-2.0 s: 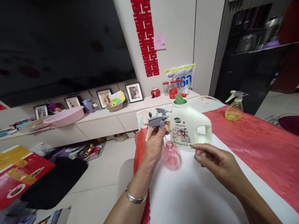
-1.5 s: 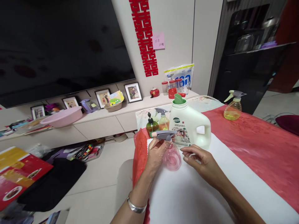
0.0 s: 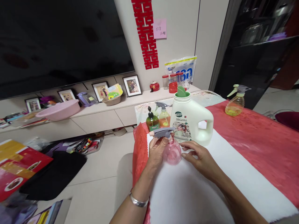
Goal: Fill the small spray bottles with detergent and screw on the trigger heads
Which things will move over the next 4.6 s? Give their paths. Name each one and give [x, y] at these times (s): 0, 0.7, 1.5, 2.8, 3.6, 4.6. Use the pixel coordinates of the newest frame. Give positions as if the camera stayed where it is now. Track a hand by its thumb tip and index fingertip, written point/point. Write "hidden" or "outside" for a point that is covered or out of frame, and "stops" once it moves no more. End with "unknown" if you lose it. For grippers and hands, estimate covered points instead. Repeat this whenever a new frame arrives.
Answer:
pink translucent spray bottle: [172, 152] [172, 152] [173, 153] [168, 154] [166, 155] [169, 150]
grey and pink trigger head: [162, 133] [164, 133] [167, 135] [169, 134] stops
left hand: [167, 137]/[169, 132] [170, 138]/[171, 134] [170, 139]/[170, 133] [165, 136]/[170, 133] [163, 140]/[168, 133] [176, 145]/[170, 134]
right hand: [183, 152]/[178, 146] [181, 153]/[176, 144] [180, 151]/[175, 141] [168, 141]/[172, 145] [167, 142]/[169, 134] [166, 141]/[173, 136]

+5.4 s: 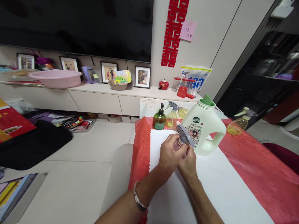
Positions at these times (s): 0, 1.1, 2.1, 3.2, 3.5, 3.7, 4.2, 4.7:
pink translucent spray bottle: [181, 151] [180, 155] [177, 156] [181, 153] stops
grey and pink trigger head: [185, 135] [184, 136] [185, 136] [188, 137] [187, 135] [188, 138] stops
left hand: [185, 145]/[185, 140] [179, 149]/[184, 145] [185, 143]/[185, 140] [190, 145]/[188, 142] [188, 144]/[184, 138] [187, 146]/[185, 139] [188, 148]/[189, 140] [188, 146]/[189, 145]
right hand: [175, 149]/[180, 144] [176, 151]/[188, 135] [184, 146]/[184, 140] [174, 150]/[178, 141] [175, 150]/[178, 141] [175, 151]/[178, 143] [173, 150]/[176, 145] [174, 150]/[177, 145]

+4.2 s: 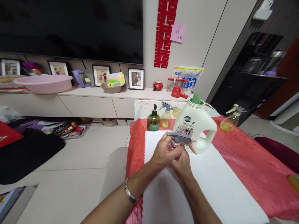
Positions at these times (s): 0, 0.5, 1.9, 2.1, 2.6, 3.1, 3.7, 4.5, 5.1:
left hand: [180, 148]/[182, 140] [180, 146]/[181, 145] [180, 146]/[177, 134] [181, 147]/[177, 139] [182, 147]/[183, 141] [183, 146]/[178, 135] [185, 148]/[177, 138] [185, 145]/[177, 140] [166, 140]/[169, 137]

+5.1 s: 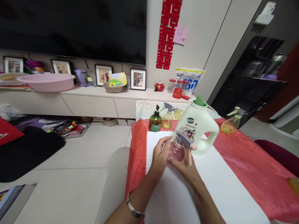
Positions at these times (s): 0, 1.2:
pink translucent spray bottle: [176, 152] [196, 158]
grey and pink trigger head: [184, 141] [242, 142]
left hand: [169, 140]/[171, 138] [186, 165]/[194, 156]
right hand: [169, 156]/[174, 143] [198, 168]/[208, 140]

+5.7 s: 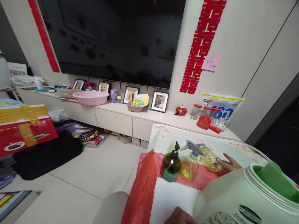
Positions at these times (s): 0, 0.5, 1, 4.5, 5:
left hand: [181, 190]/[184, 188] [171, 159]/[173, 159] outside unknown

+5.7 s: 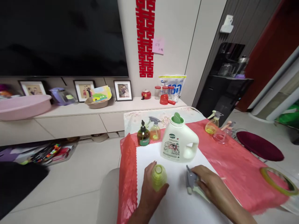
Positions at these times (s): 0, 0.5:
grey and pale green trigger head: [192, 181] [178, 185]
right hand: [198, 180]/[190, 176] [188, 176]/[184, 170]

